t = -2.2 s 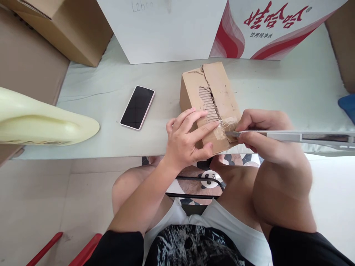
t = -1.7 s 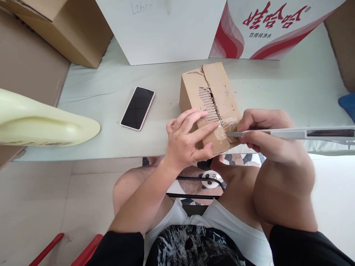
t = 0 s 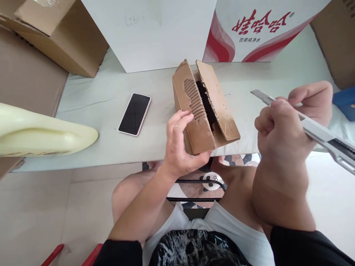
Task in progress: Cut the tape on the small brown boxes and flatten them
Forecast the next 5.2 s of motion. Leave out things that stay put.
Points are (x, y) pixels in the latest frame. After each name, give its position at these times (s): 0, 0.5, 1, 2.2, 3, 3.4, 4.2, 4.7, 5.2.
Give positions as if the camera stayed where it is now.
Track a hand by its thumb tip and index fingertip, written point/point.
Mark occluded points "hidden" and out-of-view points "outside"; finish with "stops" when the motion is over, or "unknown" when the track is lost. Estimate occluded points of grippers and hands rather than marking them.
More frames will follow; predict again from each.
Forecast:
small brown box with torn flap: (203, 108) (189, 105) (204, 131) (207, 132) (186, 106) (175, 92) (186, 110) (191, 112) (192, 99)
white utility knife: (311, 129) (307, 131) (299, 141) (302, 121) (303, 116) (225, 113) hidden hidden (244, 123)
left hand: (212, 153)/(195, 116) (136, 112)/(155, 105) (157, 111)/(153, 103) unknown
right hand: (265, 103)/(292, 106) (338, 96)/(306, 130) (285, 127)/(245, 120) (329, 104)/(287, 107) (342, 104)/(321, 106) (223, 121)/(223, 116) (222, 119)/(227, 101) (224, 117)/(228, 106) (253, 104)/(239, 92)

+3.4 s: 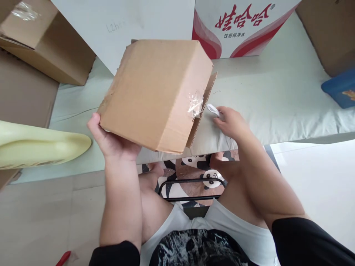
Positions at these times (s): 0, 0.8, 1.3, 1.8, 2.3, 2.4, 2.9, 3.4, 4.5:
small brown box with torn flap: (158, 95) (172, 112) (177, 113) (175, 100) (172, 102) (172, 102) (173, 102) (168, 95) (183, 100)
white utility knife: (214, 111) hidden hidden (226, 120) stops
left hand: (96, 107)/(117, 101) (116, 105)/(138, 102) (123, 107)/(143, 107) (125, 106)/(130, 109) (130, 103)/(135, 104) (129, 102)/(135, 106) (135, 105)/(134, 115) (123, 107)/(120, 108) unknown
right hand: (214, 119)/(213, 114) (210, 117)/(214, 98) (213, 115)/(216, 103) (235, 101)/(223, 89) (230, 113)/(231, 96) (228, 113)/(231, 96) (225, 111)/(226, 96) (226, 103)/(223, 88) (206, 110)/(219, 105)

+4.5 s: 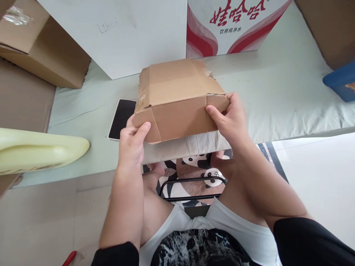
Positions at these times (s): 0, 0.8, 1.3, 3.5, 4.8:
small brown box with torn flap: (179, 100) (166, 100) (160, 84) outside hidden
small brown box with clear tape: (42, 44) (42, 44) (42, 44) (42, 44) (18, 53)
right hand: (202, 109)/(216, 103) (202, 119)/(202, 110) (224, 104)/(202, 106) outside (16, 85)/(11, 79)

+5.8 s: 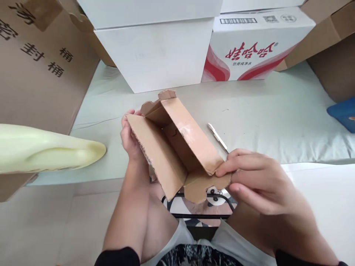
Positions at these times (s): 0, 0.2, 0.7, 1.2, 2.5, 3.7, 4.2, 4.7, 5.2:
small brown box with clear tape: (177, 146) (187, 140) (166, 156) (164, 144) (180, 139) (183, 96) (201, 123) (175, 131) (181, 137)
white utility knife: (219, 139) (219, 139) (219, 139) (219, 139) (219, 139) (219, 139) (219, 139) (219, 139) (226, 142)
left hand: (124, 121)/(135, 114) (139, 115)/(157, 109) (133, 121)/(152, 116) (126, 130)/(148, 114) (159, 123)/(166, 118) (168, 125)/(179, 131) (184, 147)/(188, 156) (190, 159)/(195, 143) (206, 169)/(202, 151)
right hand: (229, 180)/(228, 191) (232, 180)/(235, 191) (236, 216)/(247, 220) (231, 156)/(232, 150) (229, 142)/(223, 130) (231, 161)/(227, 130) (225, 153)/(217, 146) (228, 138)/(222, 138) (221, 138)/(223, 137)

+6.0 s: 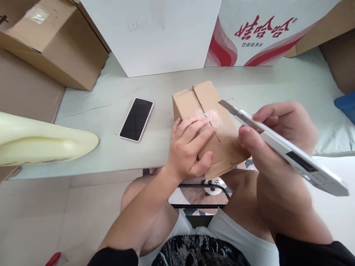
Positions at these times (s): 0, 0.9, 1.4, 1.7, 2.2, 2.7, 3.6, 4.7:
white utility knife: (283, 146) (252, 144) (248, 148) (244, 147) (243, 147) (237, 146) (256, 147) (311, 110)
left hand: (212, 153)/(218, 129) (209, 154)/(217, 130) (209, 154)/(216, 131) (210, 154)/(216, 132) (209, 154)/(216, 132) (210, 154)/(215, 133) (207, 154)/(213, 136) (197, 150)/(204, 134)
right hand: (234, 129)/(244, 127) (220, 130)/(214, 122) (221, 131)/(214, 122) (219, 131)/(211, 122) (218, 131)/(212, 121) (215, 131)/(209, 122) (223, 134)/(216, 125) (288, 128)/(280, 108)

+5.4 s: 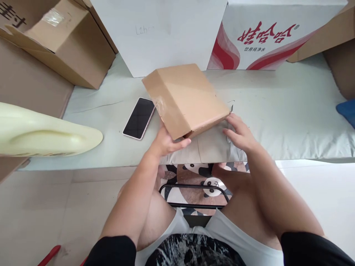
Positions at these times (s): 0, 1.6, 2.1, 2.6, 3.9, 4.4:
small brown box with clear tape: (186, 102) (208, 113) (196, 125) (190, 124) outside (323, 41)
left hand: (188, 140)/(183, 121) (170, 116)/(164, 105) (153, 111)/(151, 122) (144, 108)/(160, 114) (166, 108)/(170, 115) (143, 109)/(151, 118)
right hand: (223, 129)/(218, 117) (262, 111)/(246, 113) (251, 118)/(235, 118) (225, 125)/(232, 115) outside (233, 96)/(232, 93)

